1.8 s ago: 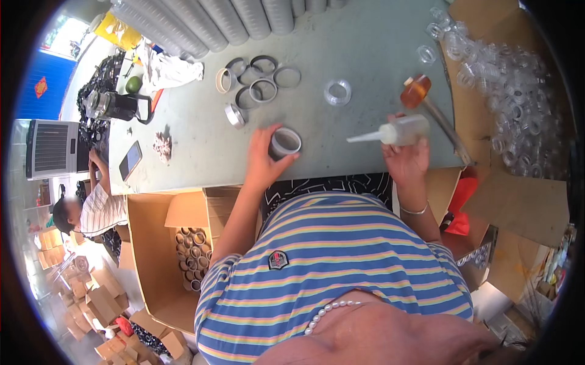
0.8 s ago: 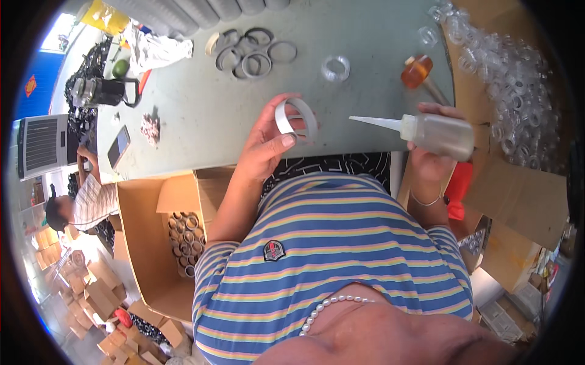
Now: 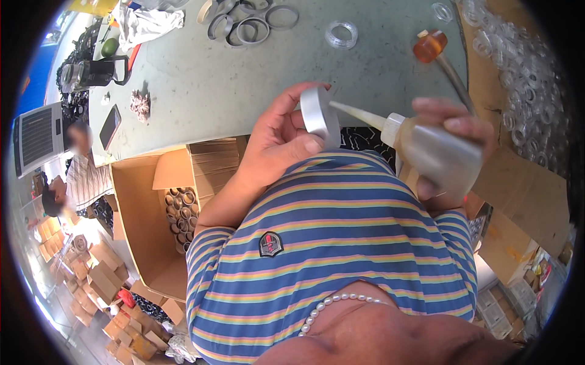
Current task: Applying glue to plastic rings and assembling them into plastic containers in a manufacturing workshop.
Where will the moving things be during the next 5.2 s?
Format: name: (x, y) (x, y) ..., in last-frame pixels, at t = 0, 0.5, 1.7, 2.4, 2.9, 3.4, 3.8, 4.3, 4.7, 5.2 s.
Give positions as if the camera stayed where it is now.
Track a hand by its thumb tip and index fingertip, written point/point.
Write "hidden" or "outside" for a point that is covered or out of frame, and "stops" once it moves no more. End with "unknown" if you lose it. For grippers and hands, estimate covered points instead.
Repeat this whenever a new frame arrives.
translucent glue squeeze bottle: (433, 152) (423, 145) (421, 121) (455, 138) (373, 177) (400, 154) (442, 77) (457, 98) (449, 96) (422, 166)
silver plastic ring: (320, 119) (315, 115) (345, 136) (320, 122) (321, 124) (324, 118) (314, 79) (342, 64) stops
silver plastic ring: (282, 17) (282, 17) (282, 17) (282, 17) (282, 17) (282, 17) (282, 17) (298, 33) (297, 72) (321, 112)
left hand: (326, 146)/(323, 86) (297, 121)/(311, 81) (334, 157)/(345, 117) (277, 89)/(339, 108) (288, 90)/(344, 117) (308, 117)/(323, 91) (315, 94)/(308, 60) (303, 50)/(297, 20) (291, 92)/(287, 54) (280, 89)/(322, 99)
right hand: (403, 192)/(452, 117) (390, 172)/(434, 95) (410, 133)/(419, 85) (449, 176)/(460, 101) (369, 165)/(378, 154) (381, 154)/(389, 119) (463, 79)/(440, 59) (477, 107)/(452, 81) (476, 109)/(442, 72) (389, 196)/(438, 131)

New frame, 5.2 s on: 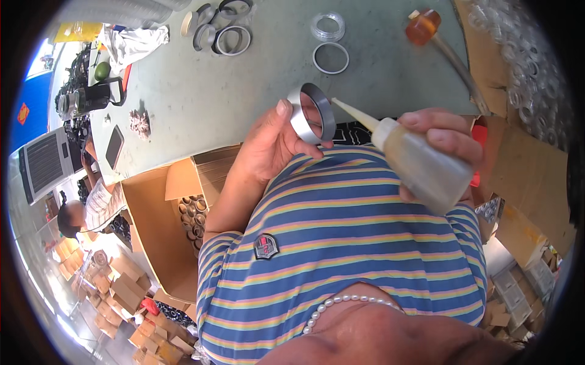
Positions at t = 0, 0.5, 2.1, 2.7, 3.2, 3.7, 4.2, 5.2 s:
translucent glue squeeze bottle: (420, 166) (404, 155) (373, 179) (458, 93) (470, 92) (429, 163) (403, 171) (402, 69)
silver plastic ring: (312, 114) (321, 128) (314, 126) (298, 94) (328, 54) stops
silver plastic ring: (234, 40) (234, 40) (234, 40) (234, 40) (241, 44) (312, 110) (328, 124) (322, 95)
left hand: (267, 95)/(314, 99) (324, 159)/(320, 94) (284, 96)/(342, 115) (314, 111)/(298, 75) (260, 58)/(240, 31) (268, 91)/(310, 93) (315, 139)/(323, 95) (325, 123)/(318, 83)
right hand: (388, 200)/(435, 127) (374, 177)/(401, 122) (369, 161)/(382, 152) (475, 104)/(454, 63) (490, 102)/(463, 70) (408, 188)/(449, 122) (389, 164)/(410, 143) (425, 67)/(400, 65)

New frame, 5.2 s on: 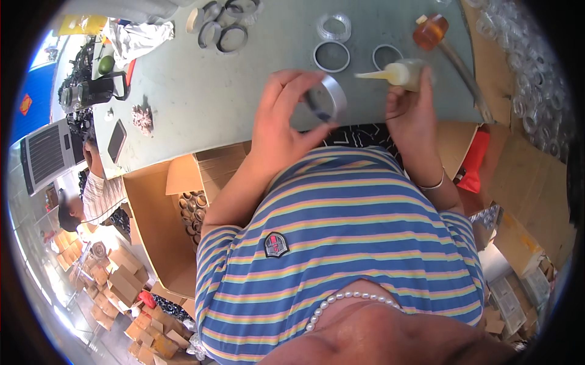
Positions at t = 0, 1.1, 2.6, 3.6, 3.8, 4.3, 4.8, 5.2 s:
translucent glue squeeze bottle: (406, 74) (433, 77) (387, 86) (432, 72) (428, 69) (427, 159) (382, 178) (420, 129)
silver plastic ring: (324, 99) (307, 63) stops
silver plastic ring: (232, 38) (255, 78) (349, 147) (308, 46) stops
silver plastic ring: (210, 35) (210, 35) (210, 35) (234, 71) (243, 65) (304, 108) (316, 126) (330, 141)
left hand: (327, 126)/(320, 86) (272, 89)/(251, 58) (347, 154)/(355, 151) (239, 72)/(230, 66) (257, 79)/(228, 55) (258, 86)/(314, 103) (282, 109)/(323, 108) (344, 163)/(342, 111)
right hand: (429, 73)/(404, 70) (458, 80)/(427, 59) (398, 71)/(373, 78) (454, 76)/(425, 62) (453, 71)/(417, 56) (423, 165)/(443, 125) (375, 162)/(394, 154) (388, 150)/(403, 99)

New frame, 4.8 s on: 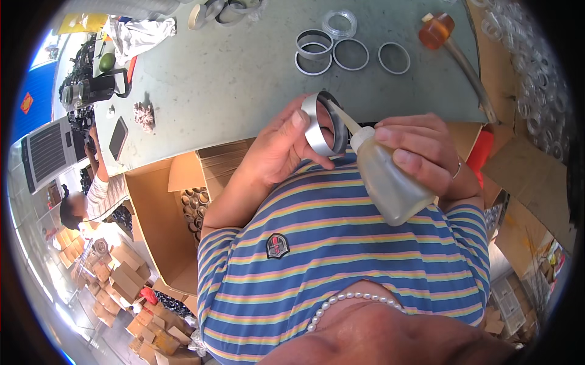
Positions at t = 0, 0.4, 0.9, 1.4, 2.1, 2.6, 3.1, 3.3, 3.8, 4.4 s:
translucent glue squeeze bottle: (388, 178) (427, 129) (386, 83) (450, 70) (446, 78) (445, 83) (389, 179) (383, 177) (429, 121) (405, 67)
silver plastic ring: (324, 124) (345, 139) (350, 141) (298, 48) (278, 13) stops
silver plastic ring: (245, 4) (245, 4) (245, 4) (245, 4) (272, 45) (269, 70) (324, 122) (327, 127) (349, 136) (320, 93)
left hand: (287, 105)/(329, 105) (349, 161)/(349, 109) (352, 153)/(354, 145) (301, 48)/(268, 22) (258, 44)/(263, 39) (278, 86)/(264, 54) (285, 88)/(332, 116) (290, 94)/(334, 120) (344, 155)/(348, 110) (325, 120)/(321, 73)
right hand: (382, 161)/(402, 154) (395, 149)/(410, 98) (402, 71)/(375, 80) (474, 78)/(448, 57) (469, 85)/(439, 67) (466, 93)/(435, 65) (379, 161)/(401, 154) (375, 162)/(392, 155) (404, 143)/(422, 87) (425, 63)/(400, 62)

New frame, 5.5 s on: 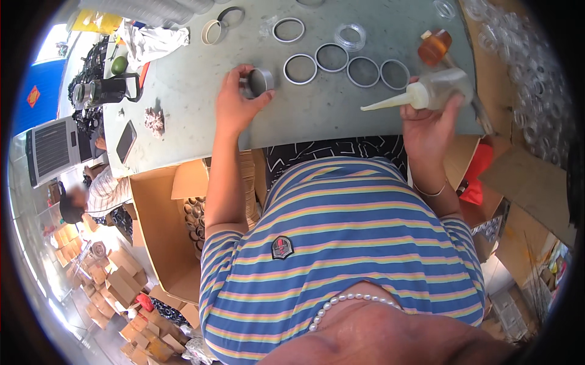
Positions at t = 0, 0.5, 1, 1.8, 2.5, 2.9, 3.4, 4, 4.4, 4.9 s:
translucent glue squeeze bottle: (439, 91) (388, 186) (400, 177) (396, 85) (437, 88) (430, 82) (389, 187) (410, 160) (405, 94) (429, 80)
silver plastic ring: (259, 83) (329, 136) (333, 138) (332, 120) (301, 85) stops
silver ring with beige interior: (212, 32) (212, 32) (212, 32) (212, 32) (242, 57) (244, 80) (327, 132) (340, 139) (360, 148) (268, 108)
left hand: (270, 91)/(248, 69) (295, 104)/(336, 132) (332, 161)/(336, 108) (338, 140)/(329, 101) (224, 57)/(230, 60) (259, 87)/(235, 67) (295, 107)/(341, 133) (341, 167)/(339, 109) (352, 160)/(366, 155) (274, 123)/(261, 89)
right hand: (459, 98)/(432, 73) (376, 172)/(396, 162) (385, 173)/(400, 155) (410, 77)/(386, 81) (458, 91)/(431, 79) (451, 85)/(418, 70) (378, 173)/(404, 168) (394, 175)/(413, 140) (411, 81)/(394, 80) (450, 78)/(423, 69)

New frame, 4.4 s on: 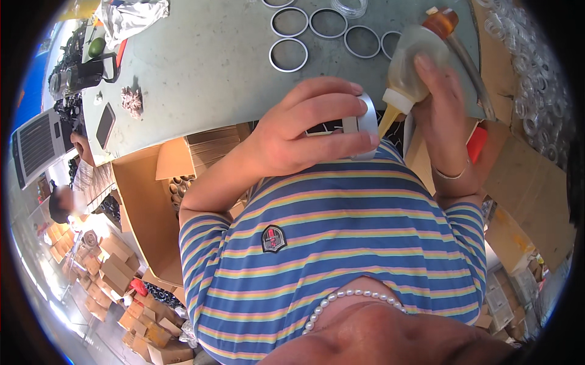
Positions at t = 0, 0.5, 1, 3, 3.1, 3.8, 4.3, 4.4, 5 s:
translucent glue squeeze bottle: (413, 68) (435, 56) (438, 51) (413, 68) (412, 67) (426, 59) (223, 31) (165, 39) (160, 60)
amber-headed mallet: (456, 44) (456, 44) (456, 44) (456, 44) (456, 44) (456, 44) (456, 44) (458, 50) (476, 86)
silver ring with beige interior: (363, 127) (252, 78) (262, 52) stops
silver plastic ring: outside outside outside (362, 126) (361, 126) (212, 43) (218, 38) stops
left hand: (349, 138)/(367, 134) (259, 95)/(245, 58) outside (349, 135)/(363, 127) (350, 135)/(363, 127) (225, 55)/(201, 32) (254, 37)/(237, 13) (196, 32)/(177, 27) (180, 53)/(156, 56)
right hand: (422, 55)/(400, 51) (458, 58)/(429, 45) (464, 57)/(436, 35) (423, 57)/(401, 50) (421, 53)/(397, 51) (449, 66)/(425, 48) (419, 47)/(429, 41) (446, 44)/(461, 47) (487, 73)/(488, 74)

